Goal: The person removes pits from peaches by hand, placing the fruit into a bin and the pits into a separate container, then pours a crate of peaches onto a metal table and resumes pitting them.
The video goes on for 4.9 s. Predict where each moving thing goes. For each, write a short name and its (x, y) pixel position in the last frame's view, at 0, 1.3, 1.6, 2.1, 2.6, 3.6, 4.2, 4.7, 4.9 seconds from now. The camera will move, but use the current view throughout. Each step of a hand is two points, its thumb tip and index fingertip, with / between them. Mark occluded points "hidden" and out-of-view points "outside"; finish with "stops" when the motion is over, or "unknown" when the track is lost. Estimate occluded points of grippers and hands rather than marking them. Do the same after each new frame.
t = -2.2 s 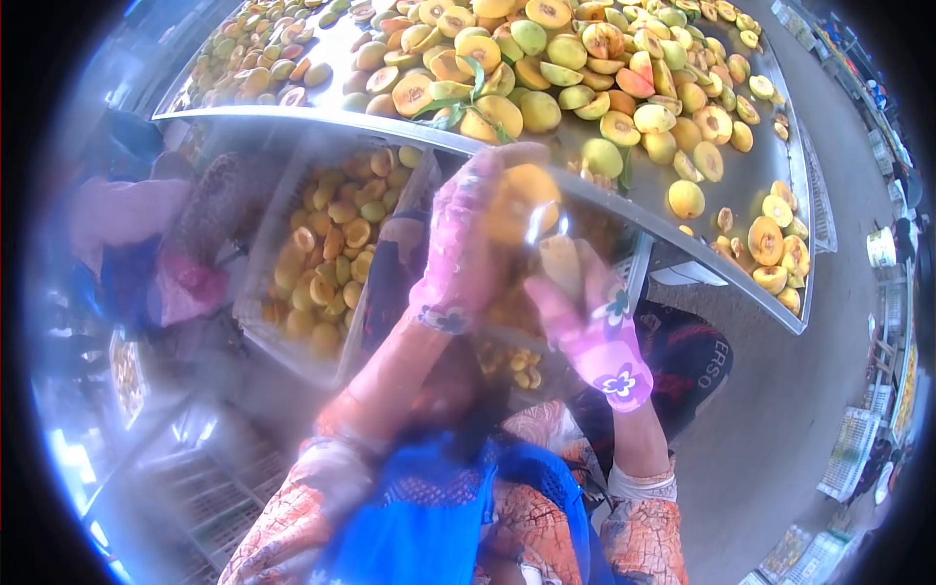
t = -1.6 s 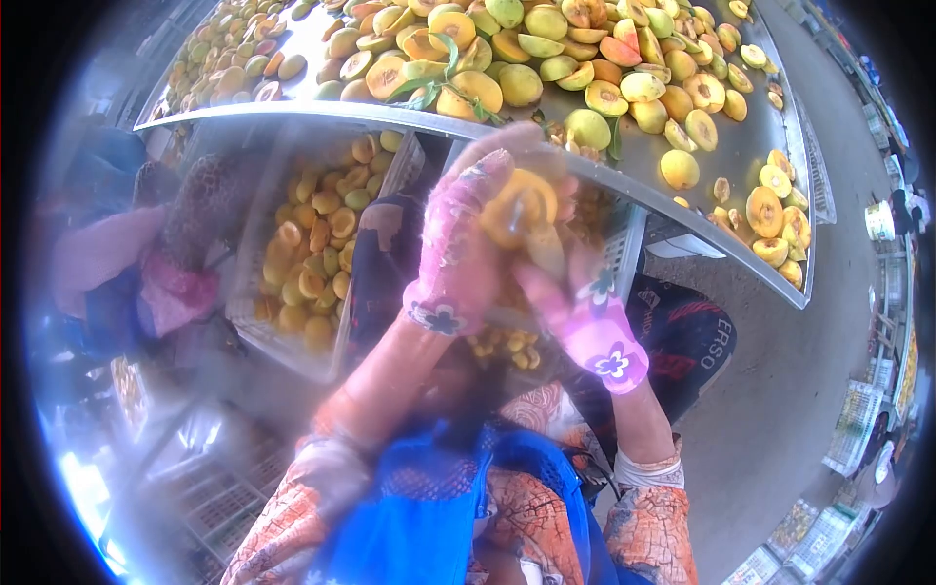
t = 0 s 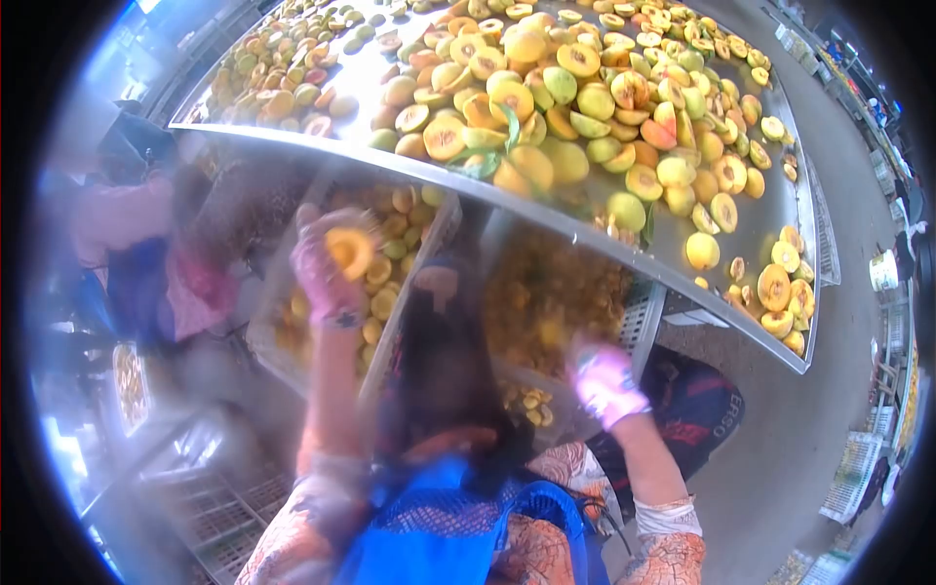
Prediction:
pitting knife with wooden handle: (557, 336) (665, 277) (658, 293) (600, 318) (582, 329) (592, 353) (552, 322) (557, 357) (549, 347)
yellow peach half: hidden (628, 294) (612, 319) (594, 283) (594, 301) (596, 326) (502, 230) hidden hidden
yellow peach half: (510, 99) (510, 99) (510, 99) (510, 99) (510, 99) (510, 99) (510, 99) (510, 99) (478, 100)
left hand: (320, 225)/(351, 213) (633, 303)/(637, 265) (634, 313)/(626, 274) (583, 240)/(603, 237) (585, 263)/(611, 277) (585, 262)/(616, 308) (470, 180)/(517, 200) (373, 165)/(345, 150) (478, 106)/(453, 94)
right hand: (571, 362)/(578, 344) (633, 303)/(623, 285) (634, 320)/(625, 303) (572, 353)/(592, 313) (580, 363)/(558, 335) (606, 379)/(586, 404) (549, 349)/(543, 376) (557, 376)/(564, 359) (542, 366)/(551, 343)

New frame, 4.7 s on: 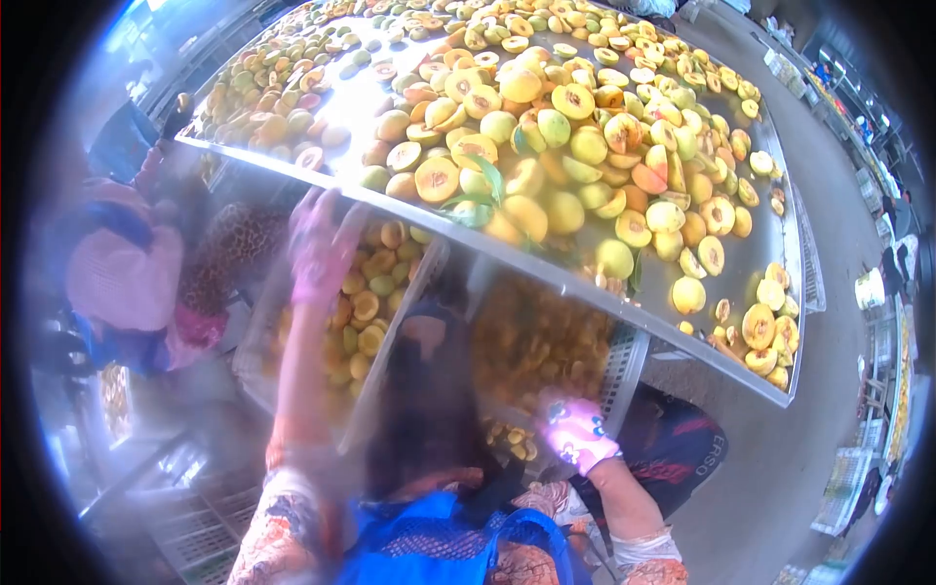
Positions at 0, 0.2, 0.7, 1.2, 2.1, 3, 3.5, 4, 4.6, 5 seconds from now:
pitting knife with wooden handle: (543, 401) (536, 392) (563, 376) (568, 378) (557, 387) (557, 407) (552, 406) (560, 386) (546, 406) (560, 357)
yellow peach half: (474, 151) (474, 150) (505, 272) (560, 349) (565, 368) (562, 384) (560, 371) (411, 309) hidden hidden
yellow peach half: (436, 178) (436, 178) (436, 178) (436, 178) (436, 178) (436, 178) (436, 178) (436, 178) (463, 219) (493, 265)
left hand: (365, 210)/(337, 191) (472, 150)/(446, 135) (466, 207)/(530, 223) (574, 336)/(574, 319) (560, 348)/(584, 349) (604, 364)/(580, 373) (589, 336)/(578, 377) (388, 277)/(420, 275) (452, 181)/(442, 157) (492, 264)/(482, 232)
right hand: (543, 419)/(550, 402) (528, 410)/(537, 388) (544, 409)/(558, 378) (546, 423)/(548, 373) (545, 437)/(538, 389) (554, 430)/(557, 444) (555, 453)/(556, 437) (560, 412)/(565, 396) (534, 429)/(548, 415) (525, 395)/(526, 380)

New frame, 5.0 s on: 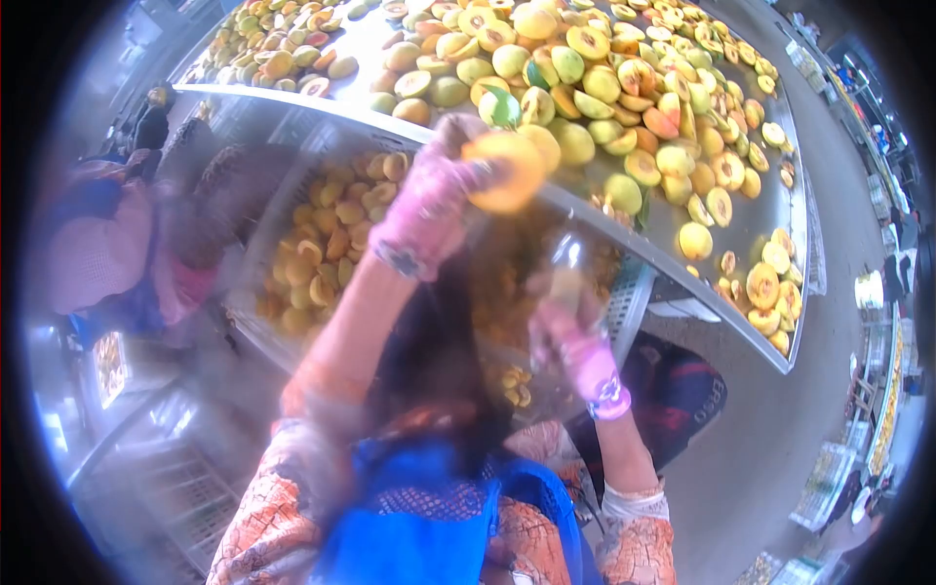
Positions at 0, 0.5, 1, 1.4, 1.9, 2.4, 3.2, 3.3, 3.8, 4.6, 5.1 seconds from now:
pitting knife with wooden handle: (566, 278) (630, 273) (571, 299) (550, 321) (551, 336) (547, 336) (557, 346) (559, 339) (564, 356) (514, 327) (546, 303)
yellow peach half: (503, 170) (568, 279) (573, 263) (563, 293) (563, 300) (553, 299) (565, 309) (570, 303) (329, 235) hidden hidden
yellow peach half: (414, 83) (414, 83) (414, 83) (414, 83) (414, 83) (414, 83) (414, 83) (414, 83) (414, 83) (416, 64) (542, 258)
left hand: (503, 162)/(493, 137) (560, 242)/(585, 236) (564, 224)/(579, 227) (591, 256)/(582, 278) (563, 263)/(582, 272) (539, 249)/(567, 272) (557, 254)/(580, 290) (562, 239)/(588, 275) (313, 197)/(330, 207) (429, 60)/(413, 49) (517, 205)/(551, 226)
right hand: (529, 315)/(529, 301) (598, 292)/(597, 283) (554, 342)/(541, 311) (559, 349)/(530, 314) (544, 387)/(521, 360) (545, 381)/(515, 369) (562, 373)/(558, 397) (568, 364)/(560, 390) (546, 370)/(557, 362) (513, 352)/(532, 319) (520, 338)/(553, 293)

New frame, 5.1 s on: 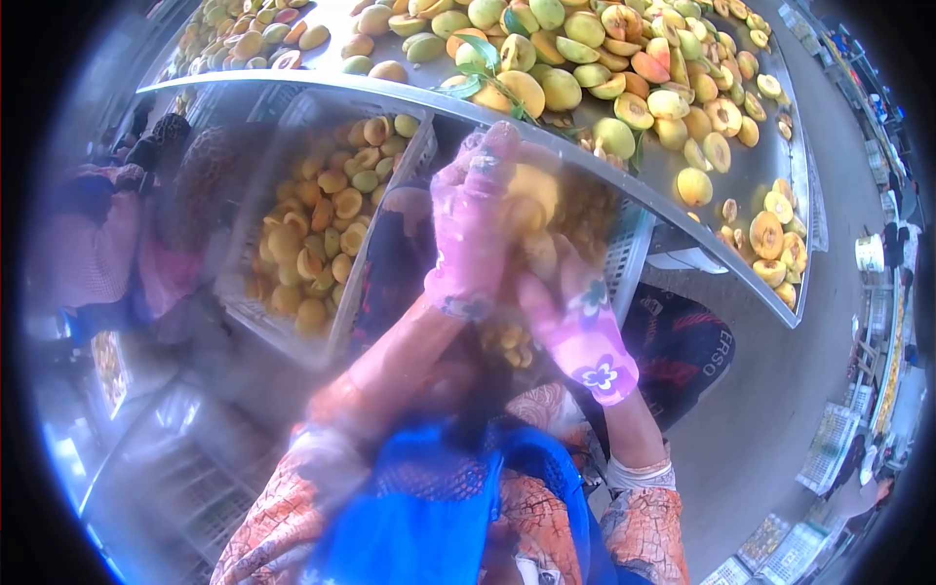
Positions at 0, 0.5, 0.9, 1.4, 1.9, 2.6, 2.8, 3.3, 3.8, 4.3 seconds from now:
pitting knife with wooden handle: (538, 250) (546, 260) (534, 268) (556, 256) (535, 271) (566, 233) (525, 204) (578, 226) (539, 239) (525, 231)
yellow peach half: (529, 197) (539, 216) (532, 218) (563, 224) (509, 202) (448, 180) hidden hidden hidden hidden
left hand: (496, 140)/(537, 164) (555, 137)/(562, 200) (496, 150)/(545, 196) (580, 208)/(585, 206) (603, 196)/(559, 231) (405, 106)/(462, 142) (478, 171)/(503, 180) (296, 202)/(300, 194) (432, 46)/(425, 24) (454, 132)/(476, 102)
right hand: (513, 290)/(546, 240) (558, 322)/(528, 264) (532, 325)/(514, 270) (568, 291)/(549, 324) (562, 282)/(543, 324) (531, 259)/(561, 234) (488, 254)/(528, 208) (569, 247)/(597, 218) (529, 261)/(560, 237) (498, 276)/(517, 235)

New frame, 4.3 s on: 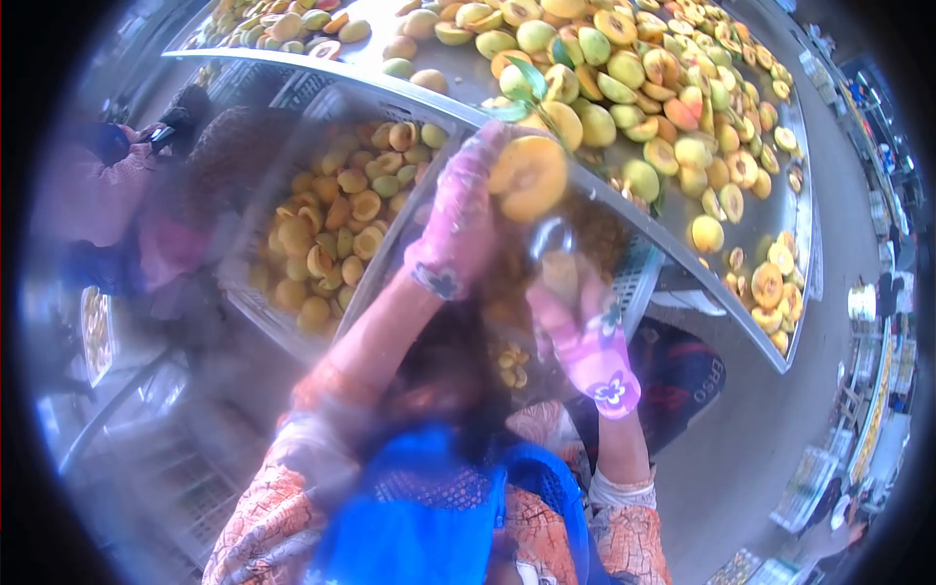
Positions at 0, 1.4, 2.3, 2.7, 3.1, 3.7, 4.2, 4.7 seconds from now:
pitting knife with wooden handle: (557, 263) (552, 291) (637, 282) (574, 340) (551, 324) (558, 279) (556, 292) (538, 326)
yellow peach half: (528, 177) (573, 257) (479, 240) hidden hidden hidden hidden hidden
yellow peach half: hidden hidden hidden hidden hidden (492, 127) (571, 265) (557, 302)
left hand: (521, 163)/(537, 135) (577, 238)/(583, 233) (488, 217)/(502, 206) (311, 219)/(294, 205) (500, 65)/(482, 62) (488, 90)/(510, 92) (558, 213)/(584, 230) (590, 247)/(580, 287)
right hand: (528, 303)/(547, 265) (534, 346)/(527, 321) (629, 319)/(617, 326) (564, 351)/(571, 353) (538, 337)/(553, 321) (544, 309)/(560, 278) (555, 330)/(547, 293) (554, 363)/(539, 324)

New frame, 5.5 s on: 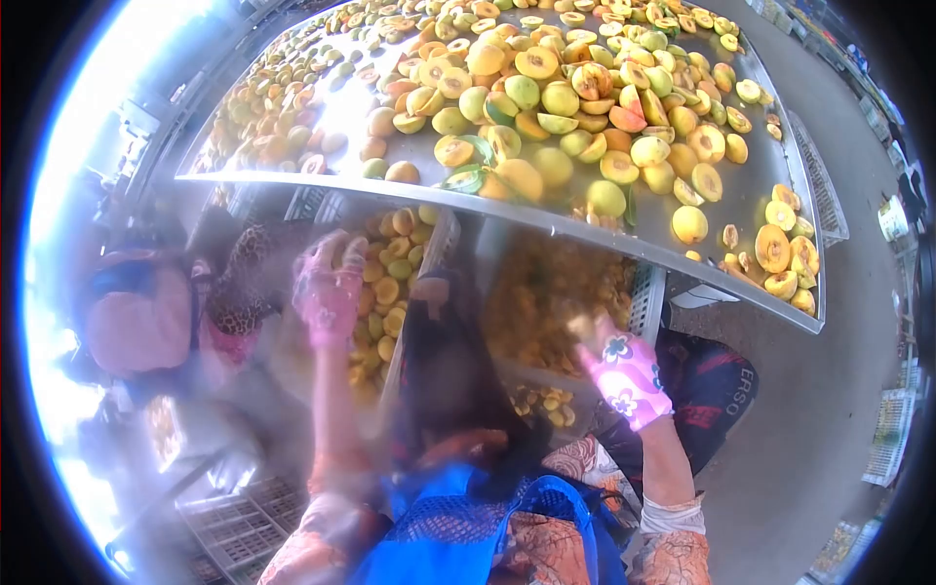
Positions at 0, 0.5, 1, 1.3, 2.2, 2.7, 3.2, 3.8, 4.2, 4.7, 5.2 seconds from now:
pitting knife with wooden handle: (588, 328) (573, 331) (703, 272) (623, 284) (564, 309) (555, 325) (558, 332) (547, 352) (558, 333) (581, 327) (566, 343)
yellow peach half: (519, 178) (519, 178) hidden hidden (553, 256) (557, 283) (541, 299) (554, 306) (577, 297) (370, 293) hidden
left hand: (356, 250)/(351, 238) (491, 161)/(494, 149) (537, 187)/(533, 160) (540, 144)/(533, 135) (535, 235)/(558, 224) (546, 261)/(564, 265) (551, 259)/(574, 272) (530, 279)/(565, 282) (551, 255)/(581, 283) (309, 280)/(337, 271) (438, 153)/(414, 137)
right hand: (581, 343)/(597, 327) (557, 349)/(575, 325) (671, 280)/(675, 279) (599, 315)/(633, 284) (542, 342)/(548, 306) (554, 381)/(531, 332) (557, 372)/(532, 335) (545, 371)/(552, 395) (571, 345)/(563, 376) (574, 343)/(598, 311) (544, 352)/(560, 329)

